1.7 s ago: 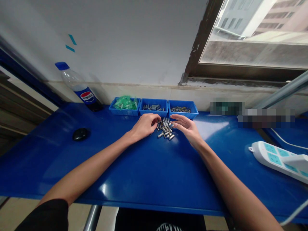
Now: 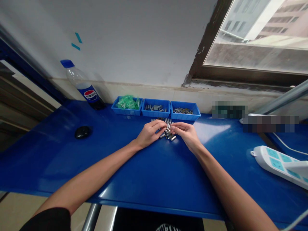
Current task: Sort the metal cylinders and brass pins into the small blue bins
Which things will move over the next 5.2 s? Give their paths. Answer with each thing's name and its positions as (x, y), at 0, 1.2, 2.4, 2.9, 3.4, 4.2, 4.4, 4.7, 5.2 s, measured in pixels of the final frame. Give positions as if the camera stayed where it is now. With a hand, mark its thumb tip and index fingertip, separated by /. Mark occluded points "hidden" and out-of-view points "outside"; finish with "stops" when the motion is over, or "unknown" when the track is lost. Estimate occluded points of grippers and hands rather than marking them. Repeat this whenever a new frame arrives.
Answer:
left hand: (165, 130)/(168, 128) (166, 115)/(164, 115) (155, 121)/(154, 120) (151, 131)/(153, 122) (160, 124)/(159, 121) (152, 124)/(155, 121) (152, 120)/(154, 117) (161, 120)/(158, 116) (161, 122)/(160, 118)
right hand: (170, 127)/(170, 126) (181, 120)/(179, 117) (171, 125)/(170, 124) (170, 128)/(170, 125) (161, 124)/(159, 122) (166, 114)/(163, 111) (165, 115)/(163, 112) (162, 119)/(160, 118) (163, 118)/(162, 117)

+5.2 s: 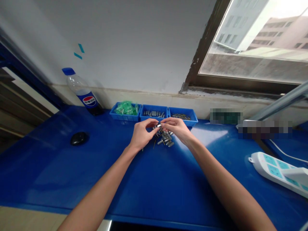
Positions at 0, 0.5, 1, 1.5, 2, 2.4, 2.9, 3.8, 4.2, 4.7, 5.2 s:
small silver metal cylinder: hidden hidden hidden hidden (152, 123) (158, 126) hidden hidden hidden hidden hidden
left hand: (159, 128)/(159, 124) (151, 130)/(158, 129) (150, 130)/(153, 127) (152, 130)/(156, 126) (152, 125)/(154, 121) (159, 129)/(156, 121) (151, 128)/(154, 128) (157, 123)/(157, 119) (156, 125)/(158, 121) (163, 137)/(169, 135) (161, 137)/(163, 136)
right hand: (161, 124)/(161, 123) (165, 119)/(163, 114) (165, 121)/(162, 117) (163, 122)/(161, 120) (163, 122)/(162, 121) (159, 127)/(159, 125) (163, 122)/(162, 114) (160, 127)/(158, 125) (159, 129)/(159, 127) (167, 120)/(165, 116) (167, 120)/(165, 118)

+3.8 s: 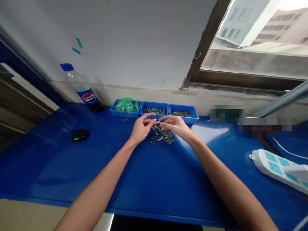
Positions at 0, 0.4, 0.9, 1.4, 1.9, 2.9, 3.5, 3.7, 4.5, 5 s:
left hand: (157, 120)/(157, 116) (157, 122)/(158, 118) (164, 134)/(169, 132) (161, 133)/(163, 132) (160, 133)/(165, 130) (163, 137)/(161, 127) (163, 139)/(161, 124) (165, 133)/(164, 127) (162, 137)/(160, 134) (162, 128)/(161, 127)
right hand: (160, 124)/(158, 121) (159, 125)/(159, 124) (167, 116)/(165, 113) (167, 117)/(166, 114) (167, 118)/(165, 116) (171, 137)/(169, 132) (171, 132)/(170, 129) (167, 126)/(167, 127) (169, 117)/(167, 111) (168, 119)/(166, 116)

